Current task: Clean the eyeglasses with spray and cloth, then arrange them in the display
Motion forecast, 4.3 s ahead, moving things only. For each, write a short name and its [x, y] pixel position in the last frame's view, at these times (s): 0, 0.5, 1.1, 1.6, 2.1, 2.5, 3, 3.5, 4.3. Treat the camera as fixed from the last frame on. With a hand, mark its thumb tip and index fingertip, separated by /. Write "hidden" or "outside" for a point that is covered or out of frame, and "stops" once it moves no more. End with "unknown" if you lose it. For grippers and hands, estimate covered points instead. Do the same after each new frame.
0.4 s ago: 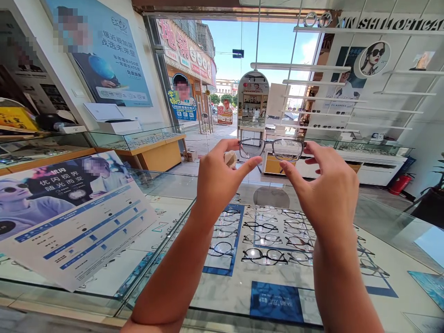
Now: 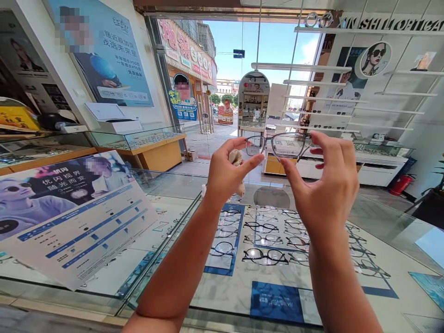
grey-framed eyeglasses: [275, 145] [267, 142] [272, 146] [275, 145] [267, 143] [263, 144] [264, 155] [279, 147] [226, 199]
beige cleaning cloth: [235, 161] [231, 159] [234, 161] [232, 161] [227, 163] [236, 172] [243, 191] [237, 196] [161, 176]
left hand: [265, 155]/[249, 140] [259, 151]/[237, 129] [263, 154]/[240, 130] [264, 155]/[240, 127] [264, 149]/[229, 121] [254, 142]/[233, 124] [253, 147]/[262, 153] [261, 148]/[260, 163] [188, 180]/[181, 183]
right hand: [288, 159]/[306, 131] [295, 154]/[301, 132] [317, 141]/[305, 140] [316, 141]/[304, 143] [307, 142]/[295, 152] [305, 147]/[291, 152] [269, 166]/[261, 161] [276, 162]/[274, 162] [230, 204]/[232, 204]

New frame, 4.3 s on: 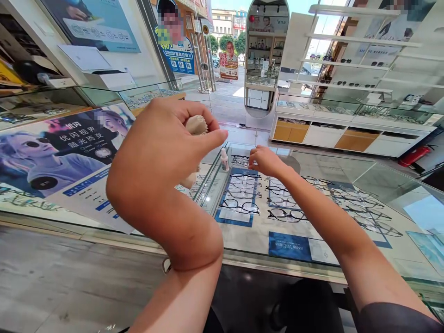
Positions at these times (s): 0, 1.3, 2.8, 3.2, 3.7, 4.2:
beige cleaning cloth: [196, 130] [206, 138] [274, 185] [271, 197] [271, 192] [277, 191]
left hand: [226, 136]/[219, 141] [235, 146]/[224, 157] [298, 171]/[287, 174] [297, 174]/[286, 177] [293, 181]/[286, 177] [300, 181]/[290, 177]
right hand: [250, 168]/[251, 168] [247, 164]/[246, 162] [309, 174]/[302, 172] [301, 180]/[291, 180] [301, 181]/[292, 183] [300, 178]/[296, 179]

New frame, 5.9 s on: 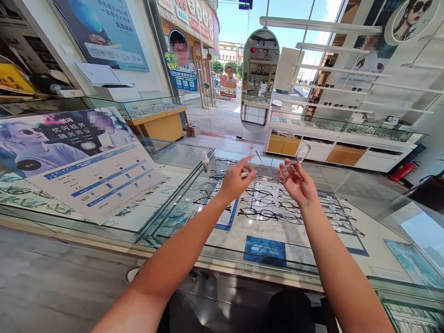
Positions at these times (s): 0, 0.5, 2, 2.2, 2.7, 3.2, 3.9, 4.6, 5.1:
thin metal-rimmed eyeglasses: [295, 162] [301, 161] [278, 171] [271, 174] [261, 176] [261, 176] [270, 174] [273, 171] [273, 172]
beige cleaning cloth: [243, 174] [214, 174] [238, 187] [238, 186] hidden hidden hidden [207, 176] hidden
small white spray bottle: [206, 163] [208, 165] [236, 164] [237, 165] [244, 172] [246, 172] [250, 177] [201, 144] [200, 160]
left hand: [254, 171]/[253, 158] [216, 154]/[210, 157] [239, 154]/[241, 166] [231, 147]/[242, 170] [254, 168]/[246, 177] [254, 168]/[246, 177] [261, 180]/[250, 183] [209, 147]/[207, 150] [206, 166]/[202, 166]
right hand: [296, 163]/[294, 165] [301, 163]/[299, 165] [278, 171]/[279, 176] [268, 175]/[272, 179] [258, 181]/[262, 185] [261, 179]/[265, 184] [271, 173]/[270, 176] [275, 170]/[274, 173] [274, 171]/[274, 173]

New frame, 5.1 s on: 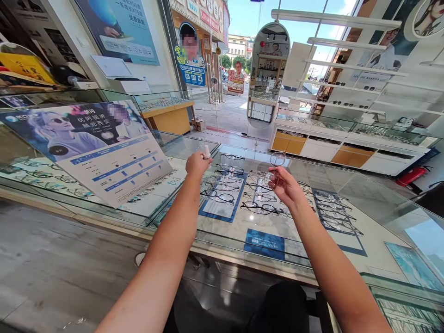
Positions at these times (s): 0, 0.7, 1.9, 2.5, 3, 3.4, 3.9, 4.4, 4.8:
thin metal-rimmed eyeglasses: [276, 168] [276, 168] [277, 172] [275, 175] [277, 170] [282, 165] [287, 165] [282, 166] [281, 165]
beige cleaning cloth: hidden hidden [257, 179] [253, 174] [259, 179] [263, 179] [264, 172] [260, 171] [256, 176]
left hand: [212, 160]/[208, 160] [211, 153]/[200, 153] [260, 164]/[254, 162] [253, 162]/[250, 161] [262, 170]/[261, 168] [260, 179]/[262, 173] [258, 160]/[257, 164] [256, 157]/[250, 163] [261, 160]/[249, 162]
right hand: [276, 168]/[277, 170] [278, 168]/[276, 170] [277, 170]/[276, 173] [274, 175]/[273, 176] [280, 168]/[279, 171] [286, 165]/[285, 169] [290, 163]/[290, 168] [284, 165]/[285, 170] [281, 165]/[283, 170]

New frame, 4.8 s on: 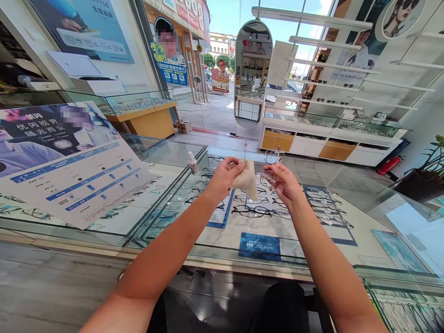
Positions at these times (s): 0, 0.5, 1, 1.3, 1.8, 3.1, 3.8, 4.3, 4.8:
beige cleaning cloth: [246, 179] [251, 180] [259, 183] [259, 182] [257, 184] [259, 184] [259, 190] stops
left hand: [249, 162]/[237, 164] [255, 167]/[243, 167] [260, 175]/[256, 174] [263, 179]/[256, 174] [260, 178]/[260, 180] [267, 178]/[261, 178] [269, 190]/[267, 184] [272, 187]/[269, 182] [265, 176]/[266, 180]
right hand: [271, 166]/[274, 170] [266, 167]/[268, 171] [265, 168]/[268, 173] [266, 168]/[266, 173] [263, 170]/[266, 174] [266, 169]/[267, 174] [265, 171]/[264, 174] [266, 169]/[265, 174] [266, 169]/[267, 176]

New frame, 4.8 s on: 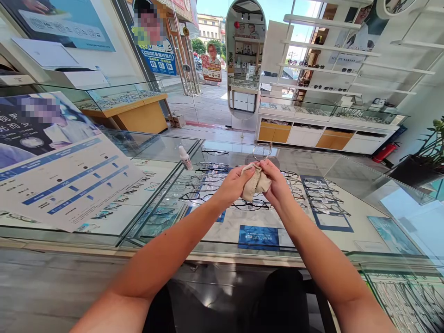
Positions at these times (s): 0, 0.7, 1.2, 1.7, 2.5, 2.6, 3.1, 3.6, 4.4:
thin metal-rimmed eyeglasses: [261, 160] [260, 160] [259, 160] [258, 160] [247, 168] [246, 168] [245, 178] [246, 178] [253, 167]
beige cleaning cloth: [255, 182] [255, 183] [254, 182] [253, 181] [240, 167] [239, 167] [238, 173] [238, 174] [239, 167]
left hand: [259, 168]/[262, 173] [256, 167]/[260, 170] [257, 167]/[262, 170] [257, 167]/[261, 168] [233, 148]/[242, 159] [236, 150]/[243, 160] [247, 160]/[242, 166] [245, 158]/[242, 166] [232, 143]/[242, 153]
right hand: [260, 161]/[262, 168] [261, 161]/[259, 166] [260, 162]/[260, 168] [259, 163]/[258, 168] [249, 170]/[251, 175] [248, 171]/[250, 176] [245, 176]/[243, 180] [246, 176]/[243, 180] [257, 166]/[258, 172]

